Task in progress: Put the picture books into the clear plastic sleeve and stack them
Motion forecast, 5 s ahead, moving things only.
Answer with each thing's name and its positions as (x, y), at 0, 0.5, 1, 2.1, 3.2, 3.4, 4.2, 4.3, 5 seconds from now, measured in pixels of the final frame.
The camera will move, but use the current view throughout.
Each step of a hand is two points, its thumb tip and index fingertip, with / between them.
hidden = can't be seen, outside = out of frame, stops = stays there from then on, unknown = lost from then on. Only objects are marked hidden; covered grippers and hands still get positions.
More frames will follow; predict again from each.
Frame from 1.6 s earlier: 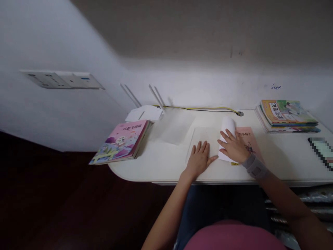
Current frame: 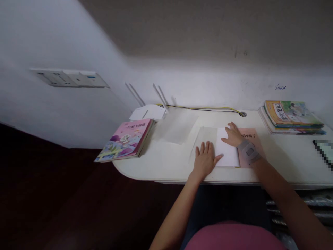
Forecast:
yellow picture book with house cover: (240, 148) (239, 149) (238, 147) (236, 147) (234, 148) (234, 148) (228, 147) (228, 144) (228, 144)
clear plastic book sleeve: (208, 144) (209, 145) (208, 144) (207, 145) (208, 147) (209, 147) (226, 139) (227, 144) (228, 143)
left hand: (221, 156)/(212, 144) (221, 156)/(212, 144) (220, 156)/(211, 143) (217, 157)/(209, 143) (194, 152)/(189, 144) (192, 151)/(192, 152) (234, 147)/(232, 134) (231, 149)/(229, 134) (223, 139)/(221, 131)
right hand: (222, 139)/(225, 130) (221, 140)/(223, 131) (227, 152)/(230, 135) (219, 152)/(225, 139) (220, 154)/(226, 140) (221, 160)/(226, 148) (246, 147)/(243, 151) (246, 144)/(245, 149) (223, 142)/(225, 132)

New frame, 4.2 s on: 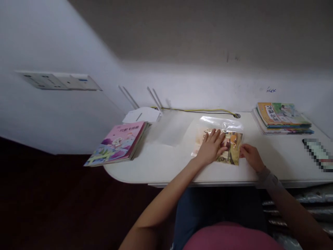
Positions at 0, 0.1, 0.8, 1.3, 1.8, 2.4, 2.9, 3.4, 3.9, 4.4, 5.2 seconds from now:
yellow picture book with house cover: (222, 148) (222, 146) (222, 145) (223, 145) (222, 143) (223, 145) (223, 144) (223, 145) (221, 145) (221, 144) (268, 109)
clear plastic book sleeve: (220, 140) (221, 145) (222, 144) (223, 144) (222, 142) (223, 144) (223, 144) (223, 145) (221, 145) (221, 144) (268, 109)
left hand: (227, 147)/(225, 135) (225, 150)/(223, 136) (217, 140)/(216, 132) (208, 138)/(202, 133) (207, 132)/(206, 129) (204, 132)/(203, 134) (223, 139)/(221, 132) (220, 139)/(220, 132) (212, 129)/(208, 131) (204, 136)/(202, 139) (247, 107)/(246, 106)
right hand: (239, 148)/(237, 151) (239, 145)/(239, 149) (218, 144)/(220, 133) (235, 140)/(236, 132) (237, 132)/(238, 130) (237, 131)/(236, 133) (234, 132)/(234, 131) (232, 142)/(231, 133) (231, 142)/(230, 133) (231, 142)/(230, 133) (240, 135)/(239, 130)

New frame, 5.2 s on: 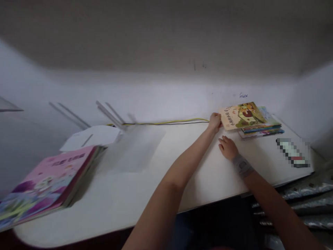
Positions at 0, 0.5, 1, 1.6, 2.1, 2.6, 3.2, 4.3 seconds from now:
yellow picture book with house cover: (242, 116) (256, 116) (256, 116) (253, 121) stops
pink picture book with cat cover: (44, 182) (44, 182) (44, 182) (44, 182) (44, 182) (44, 182) (44, 182) (63, 182)
clear plastic book sleeve: (242, 116) (256, 116) (256, 116) (253, 121) stops
clear plastic book sleeve: (133, 149) (133, 149) (133, 149) (134, 149) (139, 150) (191, 135) (205, 160) (202, 158)
left hand: (222, 115)/(221, 115) (244, 110)/(242, 110) (241, 110)/(239, 110) (151, 162)/(150, 156) (133, 166)/(138, 163) (177, 153)/(180, 144) (171, 188)/(176, 182) outside
right hand: (220, 145)/(218, 140) (220, 146)/(216, 141) (220, 145)/(218, 141) (221, 145)/(220, 140) (220, 145)/(219, 140) (189, 159)/(200, 141) (216, 183)/(212, 168) (231, 162)/(230, 153)

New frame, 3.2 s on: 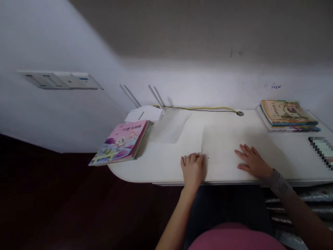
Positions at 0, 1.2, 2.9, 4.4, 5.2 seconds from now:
pink picture book with cat cover: (120, 142) (126, 142) (239, 140) (210, 141) (215, 141)
clear plastic book sleeve: (229, 144) (226, 143) (215, 143) (226, 141) (236, 142)
left hand: (202, 160)/(205, 157) (103, 141)/(98, 154) (202, 155)/(202, 145) (189, 156)/(193, 149) (233, 148)/(228, 131)
right hand: (238, 165)/(235, 152) (253, 150)/(253, 142) (245, 151)/(245, 140) (207, 159)/(206, 154) (240, 147)/(235, 143)

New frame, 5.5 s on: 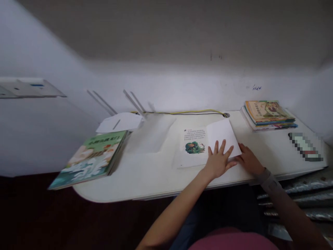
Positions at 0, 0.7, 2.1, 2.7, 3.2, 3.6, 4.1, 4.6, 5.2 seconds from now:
pink picture book with cat cover: (208, 144) (203, 146) (204, 150) (207, 149) (209, 148) (213, 146) (212, 147) hidden hidden
clear plastic book sleeve: (226, 144) (233, 143) (232, 145) (232, 145) (233, 144) (233, 144) (212, 148) stops
left hand: (236, 164)/(233, 147) (231, 166)/(227, 152) (237, 171)/(231, 155) unknown

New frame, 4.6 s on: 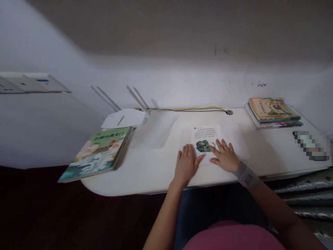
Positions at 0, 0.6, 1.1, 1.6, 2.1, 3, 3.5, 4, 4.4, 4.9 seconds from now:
pink picture book with cat cover: hidden hidden (219, 144) (218, 144) (218, 141) (235, 143) (232, 141) (232, 143) stops
clear plastic book sleeve: (214, 146) (215, 146) (214, 146) (203, 147) (196, 149) (203, 148) (202, 147) (194, 146) stops
left hand: (201, 156)/(191, 145) (201, 157)/(192, 147) (193, 152)/(187, 144) (189, 145)/(187, 149) (192, 141)/(190, 146) (227, 161)/(220, 150) (228, 164)/(222, 151) (201, 154)/(196, 146) (206, 157)/(197, 147) (207, 157)/(197, 147)

